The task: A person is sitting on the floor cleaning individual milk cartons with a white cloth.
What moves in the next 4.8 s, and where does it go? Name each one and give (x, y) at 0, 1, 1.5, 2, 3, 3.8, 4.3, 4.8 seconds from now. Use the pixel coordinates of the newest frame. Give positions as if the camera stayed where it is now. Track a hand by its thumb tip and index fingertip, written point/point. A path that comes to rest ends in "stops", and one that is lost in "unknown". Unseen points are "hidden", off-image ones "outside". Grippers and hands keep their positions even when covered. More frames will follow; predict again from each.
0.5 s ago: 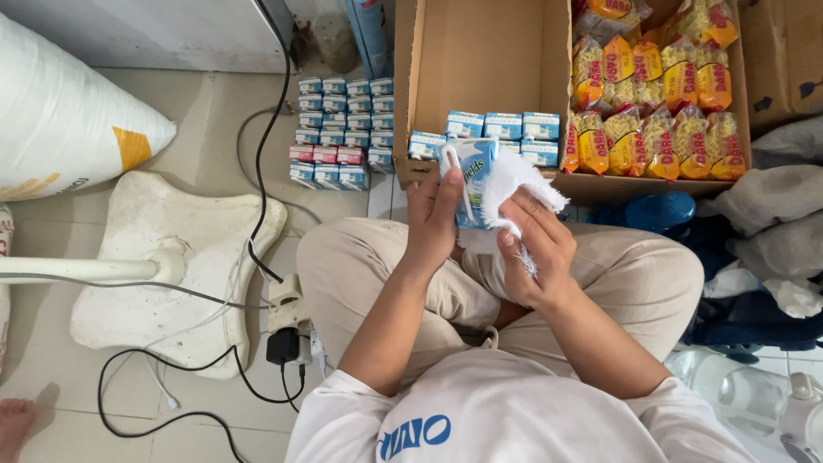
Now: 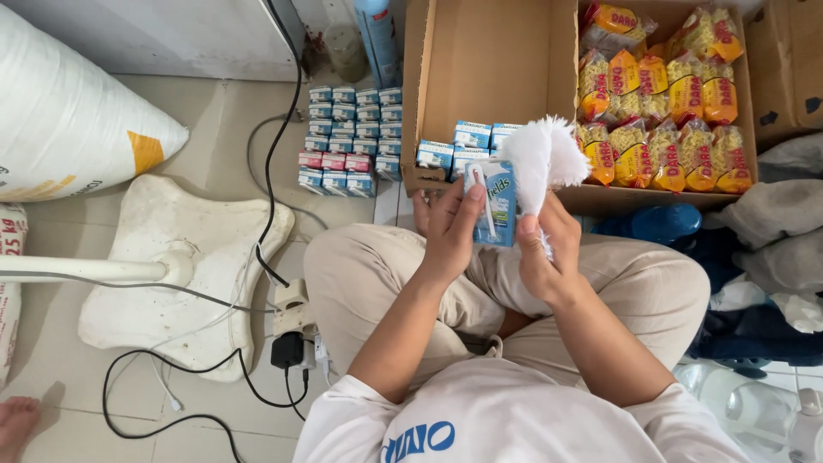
blue milk carton with straw: (492, 202) (501, 207) (482, 188) (497, 197) (482, 185) (488, 185) (500, 196) (490, 185)
fluffy white cloth: (543, 165) (536, 160) (515, 213) (533, 189) (541, 204) (523, 217) (549, 193) (528, 211)
left hand: (478, 188)/(494, 178) (488, 191)/(496, 172) (465, 164)/(470, 150) (480, 186)/(489, 168) (465, 177)/(472, 159) (472, 170)/(477, 152) (484, 181)/(493, 160) (477, 177)/(483, 155)
right hand: (534, 224)/(517, 188) (550, 212)/(534, 169) (477, 269)/(505, 207) (486, 222)/(508, 160) (525, 211)/(528, 181) (510, 222)/(499, 204) (549, 202)/(535, 152) (536, 202)/(517, 159)

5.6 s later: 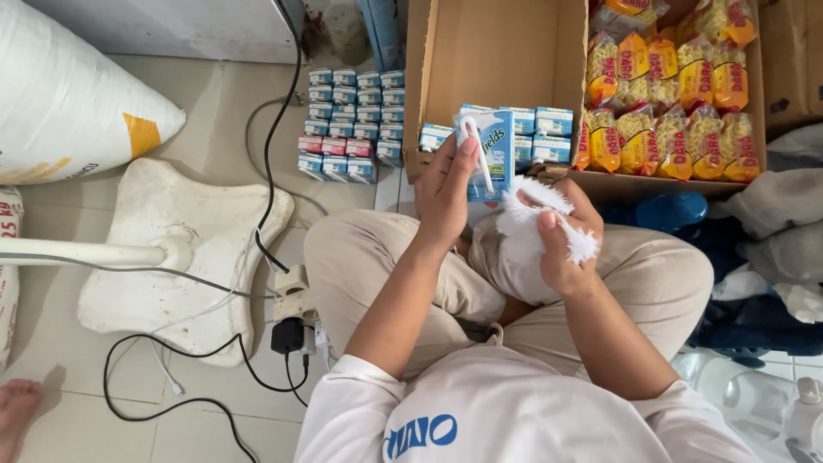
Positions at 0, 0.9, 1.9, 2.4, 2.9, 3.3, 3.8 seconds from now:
blue milk carton with straw: (486, 156) (497, 164) (487, 161) (494, 166) (476, 166) stops
fluffy white cloth: (535, 216) (532, 204) (524, 205) (528, 204) (519, 206) (530, 189) (528, 191)
left hand: (469, 148)/(470, 127) (478, 156)/(481, 130) (469, 153)/(466, 128) (472, 159)/(478, 138) (454, 157)/(472, 150) (463, 165)/(474, 183) (467, 164)/(476, 173)
right hand: (556, 212)/(530, 210) (537, 199)/(517, 194) (522, 203)/(513, 209) (518, 199)/(522, 183) (520, 208)/(517, 188) (525, 202)/(521, 183) (539, 189)/(520, 175)

